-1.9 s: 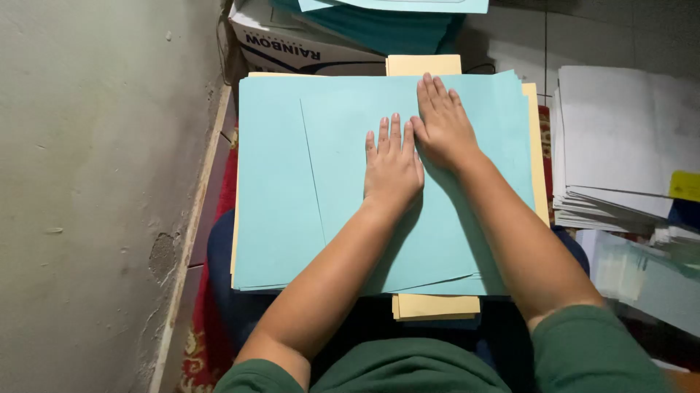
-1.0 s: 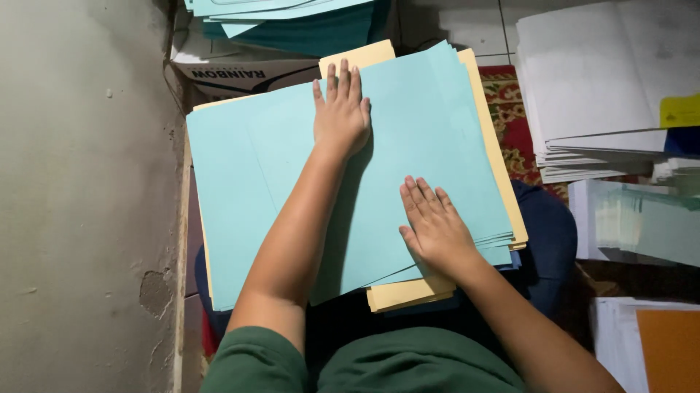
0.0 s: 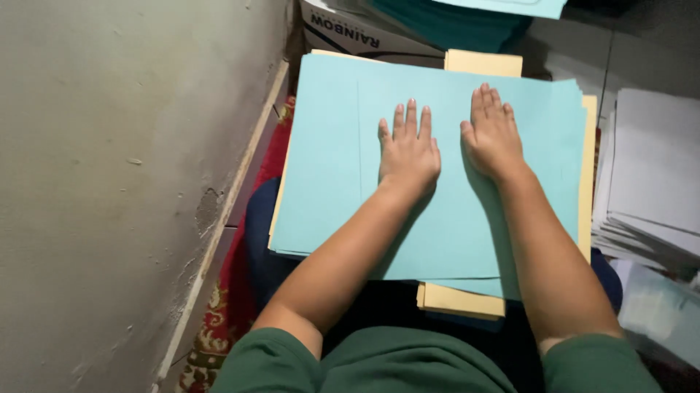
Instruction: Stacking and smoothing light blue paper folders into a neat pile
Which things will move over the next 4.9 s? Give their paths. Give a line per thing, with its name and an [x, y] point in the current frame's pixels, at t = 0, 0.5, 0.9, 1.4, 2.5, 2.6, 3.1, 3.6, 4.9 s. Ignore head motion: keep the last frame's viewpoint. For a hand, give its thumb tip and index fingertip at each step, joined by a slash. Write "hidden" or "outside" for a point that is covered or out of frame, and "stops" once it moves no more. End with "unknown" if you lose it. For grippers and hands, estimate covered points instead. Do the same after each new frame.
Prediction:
left hand: [436, 142]/[428, 110] [434, 140]/[428, 111] [469, 168]/[483, 141] [470, 100]/[461, 67] [418, 142]/[416, 120] [392, 131]/[382, 108] [421, 140]/[411, 106] [382, 135]/[360, 123] [411, 143]/[403, 133]
right hand: [462, 124]/[475, 93] [465, 152]/[479, 119] [466, 205]/[483, 172] [474, 202]/[488, 173] [483, 196]/[498, 194] [489, 203]/[503, 201] [496, 211]/[503, 205] [511, 214]/[493, 208] [457, 208]/[442, 206]

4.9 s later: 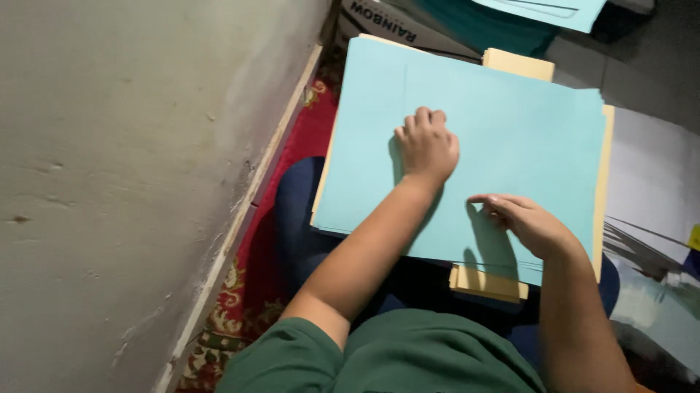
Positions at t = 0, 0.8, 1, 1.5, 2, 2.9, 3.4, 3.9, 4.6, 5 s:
light blue paper folder: [464, 166] [448, 156] [454, 156] [658, 96] [506, 136] [521, 74] hidden hidden outside outside
light blue paper folder: hidden hidden hidden [497, 158] [497, 158] [497, 158] [497, 158] [497, 158] [521, 163] [500, 147]
left hand: [448, 137]/[442, 127] [453, 133]/[440, 120] [449, 123]/[438, 121] [573, 206]/[559, 149] [521, 181]/[509, 175] [671, 276]/[672, 253] [640, 225]/[635, 239] [558, 196]/[557, 191] [495, 195]/[506, 187] [548, 198]/[560, 177]
right hand: [491, 200]/[472, 198] [526, 181]/[516, 186] [512, 160]/[487, 169] [628, 183]/[626, 187] [572, 229]/[581, 212] [564, 173]/[582, 155] [551, 83]/[535, 71] [566, 229]/[578, 216] [578, 231]/[589, 215] [543, 240]/[545, 212]

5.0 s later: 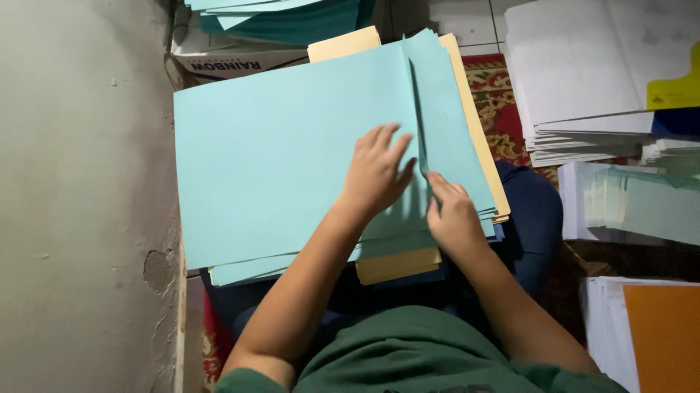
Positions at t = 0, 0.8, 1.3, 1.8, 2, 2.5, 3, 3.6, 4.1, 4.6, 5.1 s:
light blue paper folder: [304, 155] [292, 163] [287, 159] [283, 166] [283, 164] [294, 160] [299, 159] [299, 154] [283, 166] [275, 169] [313, 144]
left hand: [413, 162]/[410, 139] [407, 149]/[401, 118] [405, 148]/[400, 118] [407, 148]/[400, 117] [406, 150]/[398, 118] [404, 148]/[391, 114] [420, 149]/[420, 115] [408, 95]/[408, 63] [402, 205]/[407, 174] [380, 196]/[381, 167] [298, 185]/[330, 169]
right hand: [434, 202]/[424, 174] [431, 198]/[421, 160] [410, 114]/[403, 84] [426, 197]/[420, 162] [421, 175]/[416, 142] [396, 90]/[394, 59] [419, 209]/[421, 173] [415, 207]/[416, 171] [416, 212]/[424, 185] [401, 195]/[408, 176] [384, 244]/[357, 212]

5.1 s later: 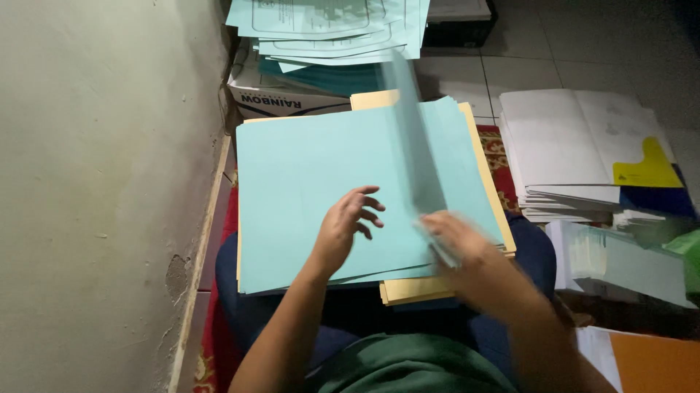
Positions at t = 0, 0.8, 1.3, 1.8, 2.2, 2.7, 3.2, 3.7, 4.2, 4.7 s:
light blue paper folder: [413, 153] [372, 194] [367, 198] [362, 195] stops
left hand: [359, 197]/[378, 190] [323, 226]/[307, 198] [394, 176]/[385, 152] [386, 176]/[378, 150] [385, 170]/[376, 146] [382, 169]/[370, 146] [381, 168]/[368, 143] [363, 212]/[342, 185] [332, 140]/[299, 122] [342, 154]/[308, 133]
right hand: [432, 253]/[414, 221] [406, 227]/[409, 198] [403, 226]/[413, 194] [377, 136]/[383, 110] [398, 192]/[404, 162] [394, 193]/[404, 163] [386, 155]/[393, 127] [399, 209]/[409, 179] stops

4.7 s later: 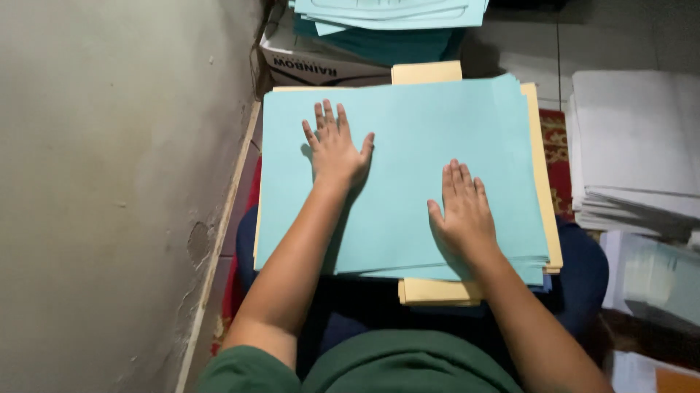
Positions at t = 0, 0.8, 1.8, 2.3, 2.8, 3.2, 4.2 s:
light blue paper folder: [392, 177] [394, 178] [354, 150] [375, 185] [395, 140] outside outside
left hand: [373, 135]/[339, 108] [382, 214]/[363, 178] [365, 244]/[353, 198] [356, 218]/[351, 222] [408, 204]/[399, 213] [388, 228]/[395, 194] [362, 206]/[359, 190]
right hand: [428, 203]/[445, 170] [432, 214]/[450, 198] [460, 234]/[435, 212] [514, 227]/[506, 215] [424, 208]/[415, 211] [394, 45]/[400, 37] [501, 220]/[535, 199]

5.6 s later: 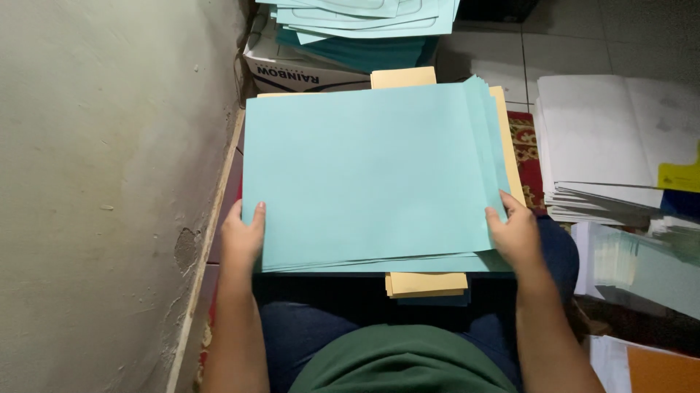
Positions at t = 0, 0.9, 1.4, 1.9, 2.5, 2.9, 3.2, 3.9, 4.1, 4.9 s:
light blue paper folder: [365, 177] [331, 170] [333, 174] [329, 177] [330, 177] [328, 174] [329, 177] [328, 172] stops
left hand: [261, 202]/[246, 201] [432, 167]/[436, 143] [430, 166]/[429, 137] [428, 166]/[425, 136] [425, 162]/[425, 137] [429, 165]/[424, 135] [427, 164]/[423, 132] [444, 198]/[449, 165] [442, 146]/[445, 122] [433, 231]/[444, 202]
right hand: [490, 209]/[496, 192] [438, 222]/[440, 187] [431, 204]/[436, 172] [436, 170]/[439, 140] [433, 176]/[436, 145] [437, 206]/[437, 174] [429, 123]/[429, 94] [435, 252]/[437, 218] [435, 255]/[435, 220] [462, 235]/[449, 214]

